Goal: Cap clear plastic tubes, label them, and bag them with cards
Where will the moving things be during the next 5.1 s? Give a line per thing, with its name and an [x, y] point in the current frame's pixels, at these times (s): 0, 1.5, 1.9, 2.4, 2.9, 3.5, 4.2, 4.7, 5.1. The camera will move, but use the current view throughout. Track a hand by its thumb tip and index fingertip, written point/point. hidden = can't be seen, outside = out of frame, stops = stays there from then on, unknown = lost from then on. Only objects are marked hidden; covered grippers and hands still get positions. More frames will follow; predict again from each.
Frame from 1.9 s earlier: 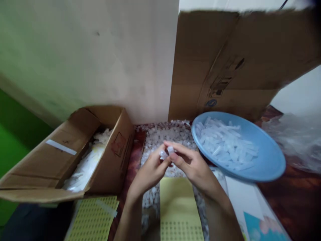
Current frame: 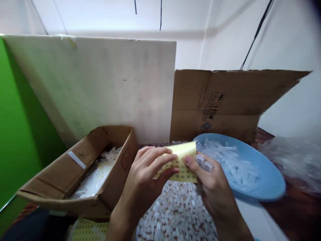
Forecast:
partly used yellow sticker sheet: [178, 161] [192, 158] [190, 159] [187, 161] [188, 158] [186, 162] [187, 163] stops
left hand: [174, 166]/[177, 158] [179, 159]/[180, 158] [179, 160]/[180, 159] [175, 158]/[177, 159] [174, 159]/[176, 159] [175, 161]/[177, 161] [174, 160]/[176, 161] [180, 165]/[180, 162] [181, 168]/[180, 160]
right hand: [183, 160]/[180, 155] [183, 157]/[182, 152] [184, 157]/[183, 156] [181, 156]/[183, 157] [180, 157]/[188, 163] [180, 159]/[187, 165] [181, 159]/[184, 160] [183, 159]/[189, 162] [182, 159]/[187, 161]

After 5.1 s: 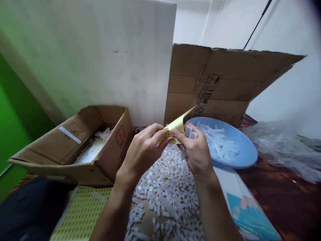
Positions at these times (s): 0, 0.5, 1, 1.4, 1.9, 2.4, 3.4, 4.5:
clear capped plastic tube: [188, 132] [187, 133] [188, 133] [187, 132] [187, 130] [187, 131] [184, 133] [173, 136]
clear capped plastic tube: [194, 136] [193, 138] [194, 136] [193, 136] [193, 134] [193, 135] [191, 137] [179, 140]
left hand: [171, 138]/[171, 132] [168, 140]/[168, 142] [168, 139]/[169, 138] [166, 139]/[168, 139] [168, 134]/[168, 134] [165, 133]/[167, 132] [164, 136]/[167, 135] [169, 139]/[172, 136]
right hand: [173, 130]/[177, 133] [171, 134]/[176, 137] [172, 132]/[177, 136] [172, 133]/[177, 136] [175, 129]/[177, 133] [172, 131]/[181, 138] [170, 132]/[178, 139] [169, 137]/[166, 140]

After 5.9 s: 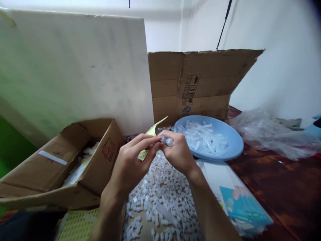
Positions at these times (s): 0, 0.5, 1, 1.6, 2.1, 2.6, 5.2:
clear capped plastic tube: [164, 139] [160, 142] [159, 143] [158, 143] [157, 143] [157, 144] [194, 132]
clear capped plastic tube: [170, 142] [167, 145] [165, 146] [165, 146] [164, 147] [164, 147] hidden
partly used yellow sticker sheet: [151, 132] [150, 133] [152, 128] [153, 129] [155, 130] [155, 130] [153, 171]
clear bag with white and teal card: [233, 192] [233, 192] [233, 192] [233, 192] [233, 192] [233, 192] [182, 173]
left hand: [158, 147]/[166, 140] [154, 147]/[158, 142] [158, 147]/[155, 145] [156, 144]/[155, 147] [157, 143]/[155, 146] [157, 142]/[154, 145] [177, 161]/[173, 163]
right hand: [158, 143]/[156, 146] [154, 145]/[150, 148] [155, 144]/[153, 147] [156, 143]/[153, 147] [155, 144]/[152, 149] [155, 144]/[151, 149] [182, 129]/[185, 127]

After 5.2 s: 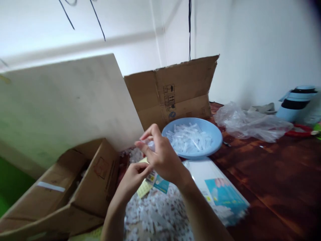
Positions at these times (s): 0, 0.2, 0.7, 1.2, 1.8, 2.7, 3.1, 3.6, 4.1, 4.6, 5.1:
clear capped plastic tube: [150, 145] [156, 136] [151, 138] [145, 148] [116, 170] [116, 181] [116, 179] hidden hidden hidden hidden
clear capped plastic tube: hidden hidden [157, 152] [153, 153] [147, 155] [145, 142] [119, 164] hidden hidden hidden hidden
clear bag with white and teal card: [159, 179] [127, 156] [122, 167] [114, 168] [110, 166] [107, 170] [108, 171] [92, 149] [134, 166] [119, 175] [133, 176]
left hand: [156, 169]/[155, 172] [123, 162]/[125, 166] [118, 169]/[119, 173] [105, 161]/[111, 167] [98, 158]/[102, 166] [97, 163]/[102, 171] [96, 161]/[102, 170] [99, 162]/[104, 163] [145, 178]/[142, 158] [124, 157]/[127, 147] [128, 158]/[133, 152]
right hand: [138, 145]/[144, 142] [149, 134]/[154, 131] [156, 130]/[157, 129] [148, 136]/[151, 136] [138, 161]/[127, 154] [149, 138]/[149, 127] [136, 150]/[132, 152] [138, 141]/[135, 136] [143, 144]/[146, 145] [129, 152]/[125, 153] [133, 158]/[130, 163]

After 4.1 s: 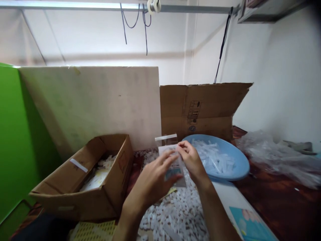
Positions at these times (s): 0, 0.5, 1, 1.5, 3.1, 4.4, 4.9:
clear bag with white and teal card: [172, 163] [160, 168] [169, 174] [169, 176] [164, 173] hidden outside
left hand: [181, 177]/[180, 158] [159, 153]/[164, 144] [163, 155]/[167, 151] [160, 159]/[166, 156] [152, 154]/[150, 160] unknown
right hand: [177, 145]/[178, 147] [164, 149]/[160, 149] [165, 156]/[161, 160] [165, 159]/[162, 166] [166, 154]/[159, 154] unknown

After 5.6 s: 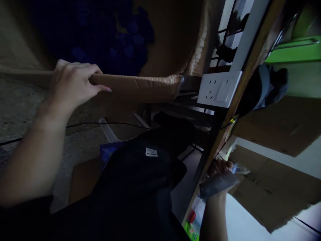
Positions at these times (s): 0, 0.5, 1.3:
large cardboard box of dark blue pieces: [103, 39] [94, 38] [91, 42]
left hand: [112, 85]/[99, 78] [117, 87]/[98, 78] [112, 85]/[106, 76]

